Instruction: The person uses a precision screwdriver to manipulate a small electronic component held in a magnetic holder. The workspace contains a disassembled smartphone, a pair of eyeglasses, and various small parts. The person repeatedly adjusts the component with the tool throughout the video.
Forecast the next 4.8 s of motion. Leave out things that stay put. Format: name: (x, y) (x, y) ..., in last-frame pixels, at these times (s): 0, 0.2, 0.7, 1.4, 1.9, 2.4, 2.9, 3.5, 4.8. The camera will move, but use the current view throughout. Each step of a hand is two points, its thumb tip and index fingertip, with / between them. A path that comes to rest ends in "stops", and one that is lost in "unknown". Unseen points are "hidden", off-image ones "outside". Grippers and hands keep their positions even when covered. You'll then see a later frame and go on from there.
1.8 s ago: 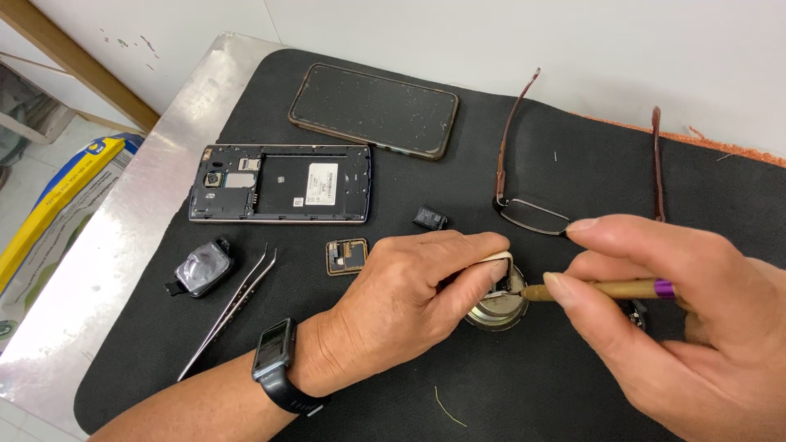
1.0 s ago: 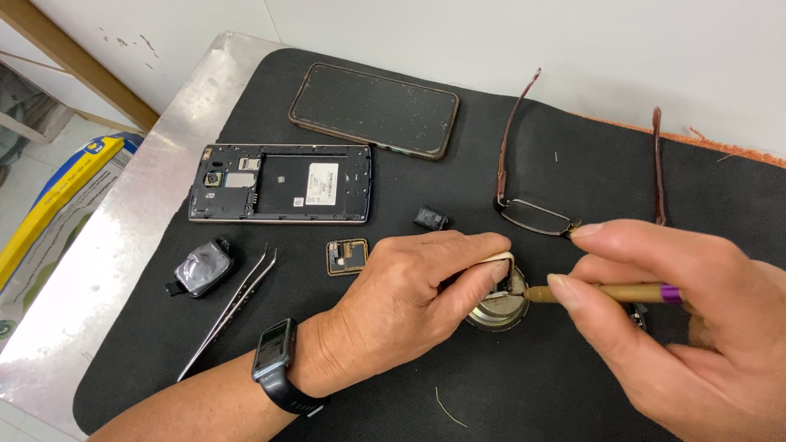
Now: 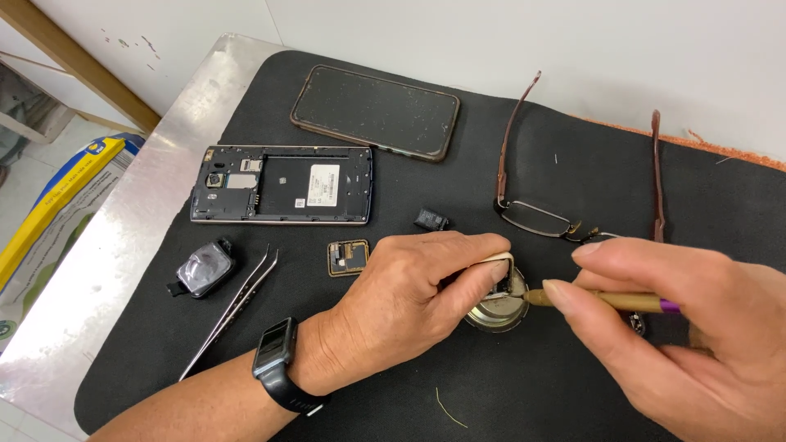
gold precision screwdriver with purple band: (609, 301) (607, 299) (608, 297) (572, 319) (582, 306) (590, 288) (597, 300) stops
left hand: (501, 267)/(509, 252) (501, 266)/(506, 259) (499, 257)/(483, 287) (490, 283)/(506, 256) (490, 274)/(502, 263) (492, 268)/(483, 285) stops
right hand: (564, 283)/(591, 257) (562, 288)/(590, 238) (566, 293)/(583, 236) (568, 334)/(539, 296) (548, 308)/(557, 260) (534, 296)/(581, 239) (557, 288)/(584, 265) (570, 282)/(604, 244) (566, 286)/(585, 259)

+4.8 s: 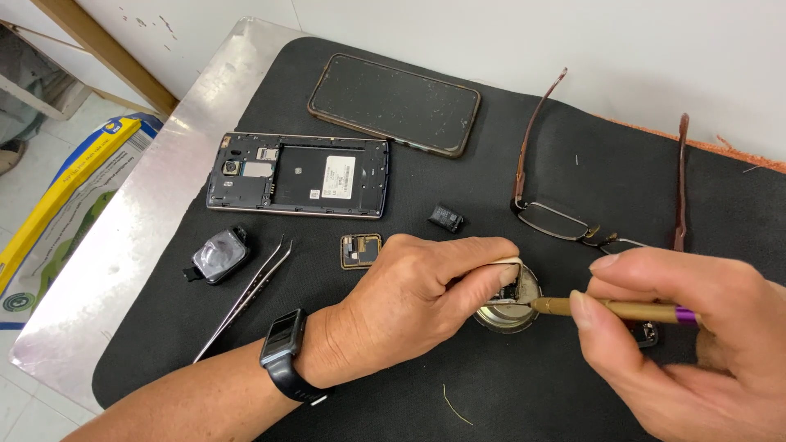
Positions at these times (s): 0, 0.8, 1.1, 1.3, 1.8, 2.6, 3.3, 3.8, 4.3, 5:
gold precision screwdriver with purple band: (617, 311) (619, 310) (618, 311) (619, 311) (615, 317) (618, 313) (570, 313) (605, 319) (592, 314) (573, 287)
right hand: (582, 294)/(603, 267) (581, 293)/(617, 280) (581, 295)/(607, 259) (582, 297)/(604, 275) (580, 304)/(603, 289) (580, 293)/(608, 259) (560, 330)/(641, 371) (587, 311)/(580, 280) (569, 301)/(556, 282) (539, 286)/(542, 274)

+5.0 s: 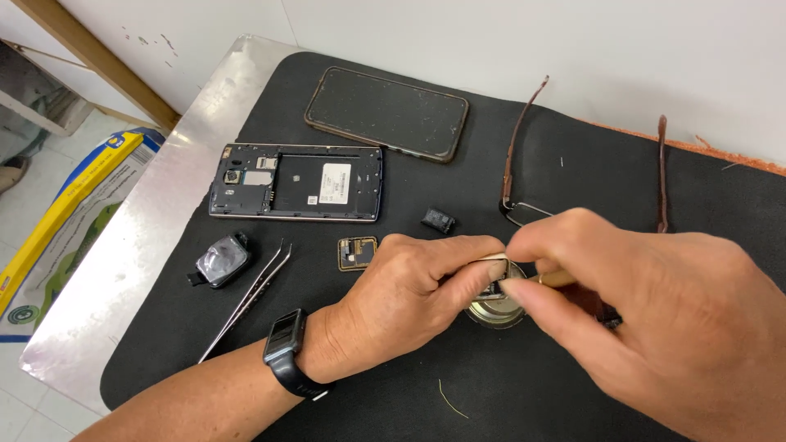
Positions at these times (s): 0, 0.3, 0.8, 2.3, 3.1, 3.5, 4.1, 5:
gold precision screwdriver with purple band: (556, 279) (544, 277) (558, 282) (620, 278) (614, 277) (604, 276) (603, 277) (608, 283)
small gold-rimmed smartwatch casing: (493, 279) (492, 270) (491, 279) (501, 278) (503, 276) (505, 278) (507, 278) (515, 289)
left hand: (496, 264)/(487, 282) (494, 264)/(508, 261) (494, 264)/(493, 276) (498, 268)/(497, 275) (501, 264)/(496, 277) (502, 272)/(506, 267) (503, 271)/(508, 263) (512, 290)/(513, 263)
right hand: (526, 279)/(528, 268) (494, 290)/(518, 267) (517, 273)/(519, 254) (648, 240)/(669, 223) (636, 235)/(646, 229) (621, 235)/(632, 227) (620, 239)/(629, 230) (630, 245)/(631, 240)

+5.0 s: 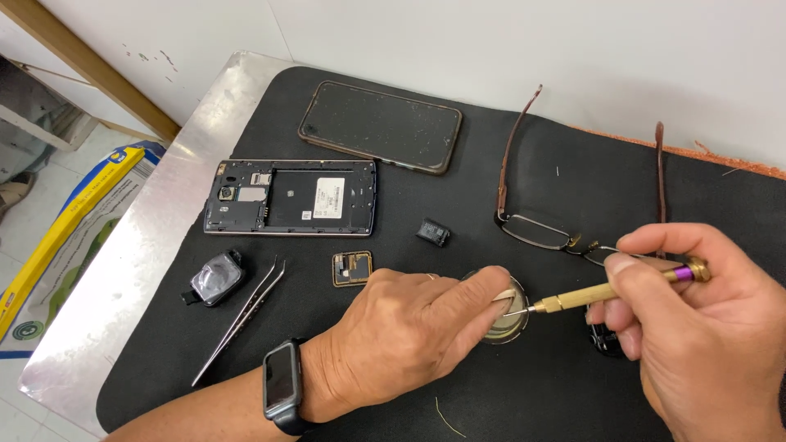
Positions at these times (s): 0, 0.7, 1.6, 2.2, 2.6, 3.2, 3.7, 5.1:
gold precision screwdriver with purple band: (599, 292) (597, 290) (596, 288) (598, 289) (598, 290) (569, 310) (533, 273) (568, 286)
small gold-rimmed smartwatch casing: (502, 301) (492, 291) (487, 287) stops
left hand: (500, 302)/(500, 275) (490, 290)/(491, 269) (483, 278)/(480, 282) (481, 278)/(480, 276) (480, 278)/(479, 280) (483, 281)/(484, 267) (478, 280)/(488, 264) (482, 284)/(488, 262)
right hand: (621, 254)/(622, 248) (621, 251)/(624, 245) (617, 251)/(621, 245) (621, 252)/(623, 247) (624, 253)/(625, 251) (595, 283)/(595, 269) (507, 258)/(510, 255) (523, 266)/(522, 230)

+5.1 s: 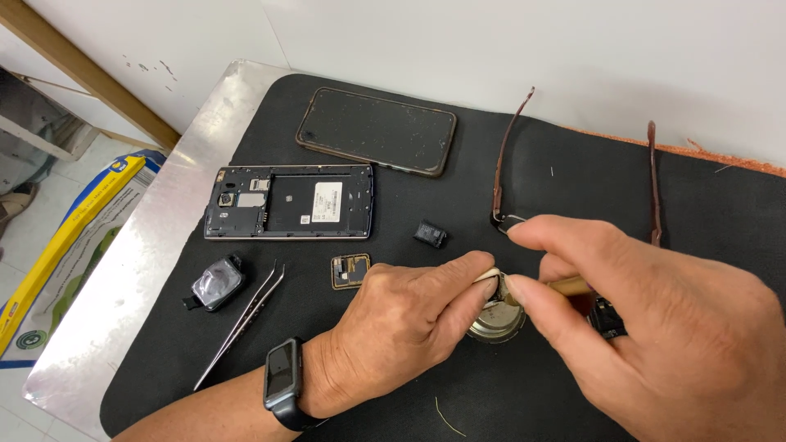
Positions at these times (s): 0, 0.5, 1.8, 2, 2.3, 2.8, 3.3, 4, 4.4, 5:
gold precision screwdriver with purple band: (570, 286) (549, 297) (596, 270) (593, 268) (594, 271) (592, 272) (597, 291) (588, 288) stops
left hand: (485, 286)/(490, 264) (484, 289)/(492, 250) (487, 281)/(489, 266) (486, 276)/(489, 272) (488, 275)/(486, 283) (489, 280)/(491, 263) (482, 281)/(492, 270) (479, 280)/(489, 247) stops
right hand: (524, 267)/(523, 232) (530, 268)/(500, 250) (595, 225)/(622, 196) (598, 221)/(618, 198) (594, 228)/(616, 201) (592, 235)/(612, 205) (609, 252)/(622, 233) (594, 250)/(609, 234) stops

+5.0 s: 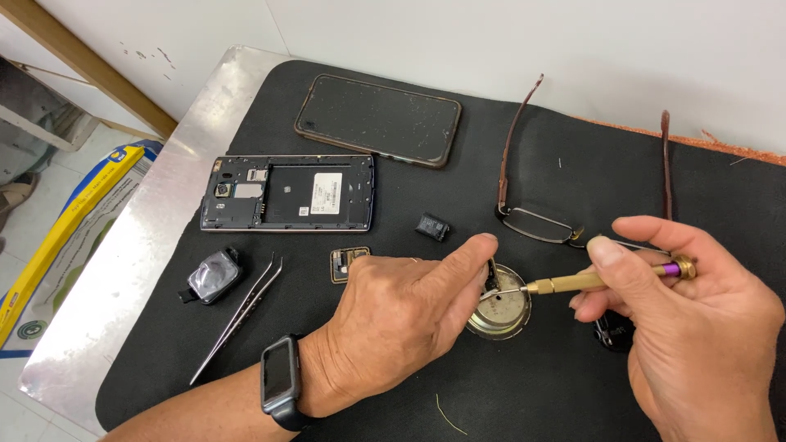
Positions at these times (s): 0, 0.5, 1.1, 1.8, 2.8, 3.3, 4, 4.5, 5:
gold precision screwdriver with purple band: (588, 281) (602, 284) (590, 284) (589, 283) (594, 296) (575, 293) (543, 288) (562, 299) (653, 293)
small gold-rimmed smartwatch casing: (490, 276) (496, 287) (491, 283) (488, 280) (487, 282) (487, 285) (477, 287) (478, 280) (477, 276)
left hand: (477, 272)/(485, 235) (485, 284)/(494, 249) (483, 284)/(483, 242) (480, 281)/(482, 241) (477, 281)/(480, 239) (478, 279)/(480, 240) (466, 300)/(505, 242) (465, 289)/(502, 240) (468, 286)/(489, 243)
right hand: (597, 240)/(612, 225) (613, 244)/(625, 225) (601, 251)/(613, 230) (602, 249)/(614, 228) (598, 262)/(632, 239) (527, 301)/(508, 269) (528, 282)/(494, 219) (547, 312)/(514, 227) (658, 303)/(697, 247)

